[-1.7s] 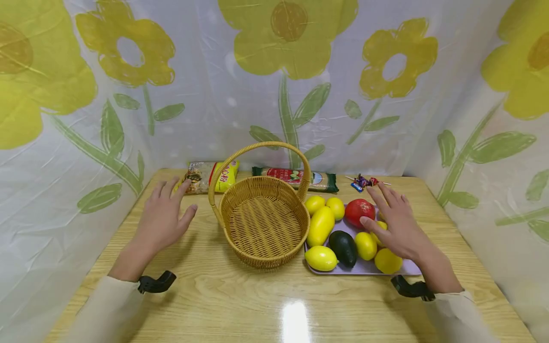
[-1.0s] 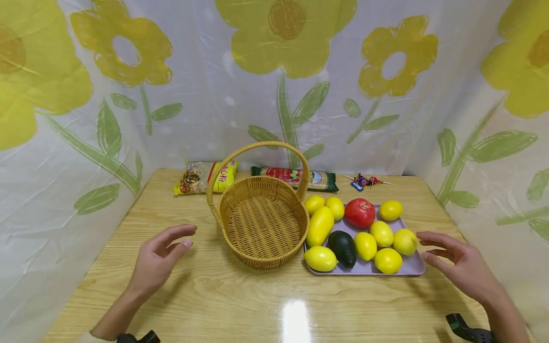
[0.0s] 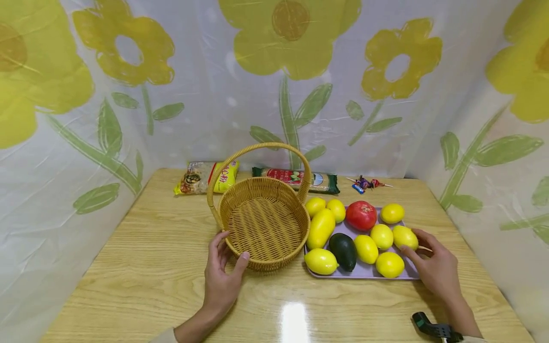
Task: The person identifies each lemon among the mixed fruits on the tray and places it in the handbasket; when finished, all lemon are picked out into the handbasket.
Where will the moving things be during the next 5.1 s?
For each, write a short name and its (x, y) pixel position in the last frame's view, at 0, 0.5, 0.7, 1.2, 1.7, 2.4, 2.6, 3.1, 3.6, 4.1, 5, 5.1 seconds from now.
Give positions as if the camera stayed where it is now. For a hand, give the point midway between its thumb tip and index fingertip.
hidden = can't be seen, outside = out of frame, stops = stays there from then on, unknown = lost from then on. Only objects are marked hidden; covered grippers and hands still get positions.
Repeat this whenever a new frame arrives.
yellow lemon: (405, 238) (378, 229) (335, 224) (275, 246) (254, 198) stops
yellow lemon: (393, 213) (393, 213) (393, 213) (393, 213) (393, 213) (393, 213) (390, 212) (392, 205) (348, 199) (281, 237) (249, 223) (249, 223)
right hand: (397, 236) (375, 227) (334, 221) (268, 241) (298, 218) (386, 202) (383, 210) (384, 202) (346, 199) (277, 237) (356, 244) (370, 248)

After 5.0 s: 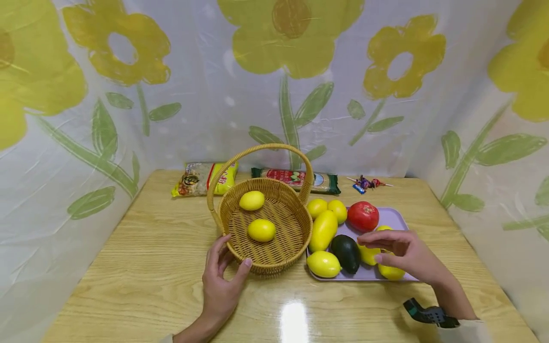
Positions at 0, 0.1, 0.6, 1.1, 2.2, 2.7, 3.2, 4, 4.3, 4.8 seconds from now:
yellow lemon: (391, 269) (391, 269) (398, 267) (400, 257) (283, 245) (258, 249) stops
right hand: (360, 246) (374, 250) (387, 263) (394, 253) (275, 242) (285, 240) (371, 226) (382, 235) (381, 234) (376, 235)

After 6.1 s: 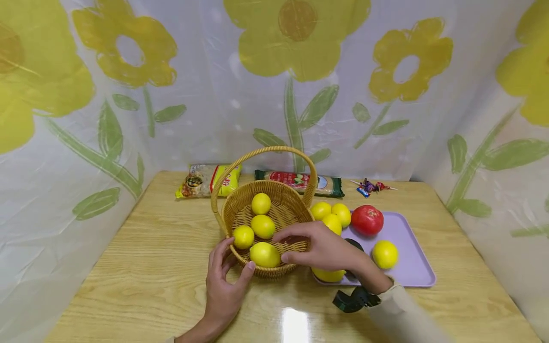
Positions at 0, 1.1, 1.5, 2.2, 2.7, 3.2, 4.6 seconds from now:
yellow lemon: (265, 254) (259, 245) stops
yellow lemon: (385, 254) (405, 268) (389, 249) (275, 253) (280, 234) stops
yellow lemon: (328, 272) (328, 272) (328, 272) (328, 272) (328, 272) (346, 268) (280, 251)
dark green avocado: (353, 255) (353, 255) (353, 255) (353, 255) (361, 248) (368, 243) (383, 260)
right hand: (272, 248) (394, 260) (381, 242) (266, 249) (292, 243) (325, 267) (271, 249)

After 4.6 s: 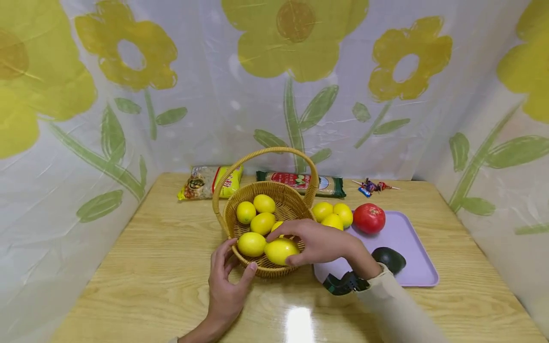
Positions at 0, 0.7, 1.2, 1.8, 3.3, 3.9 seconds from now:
yellow lemon: (343, 215) (343, 215) (343, 221) (345, 211) (290, 214) (290, 214)
right hand: (272, 249) (319, 206) (334, 219) (334, 210) (316, 210) (313, 211)

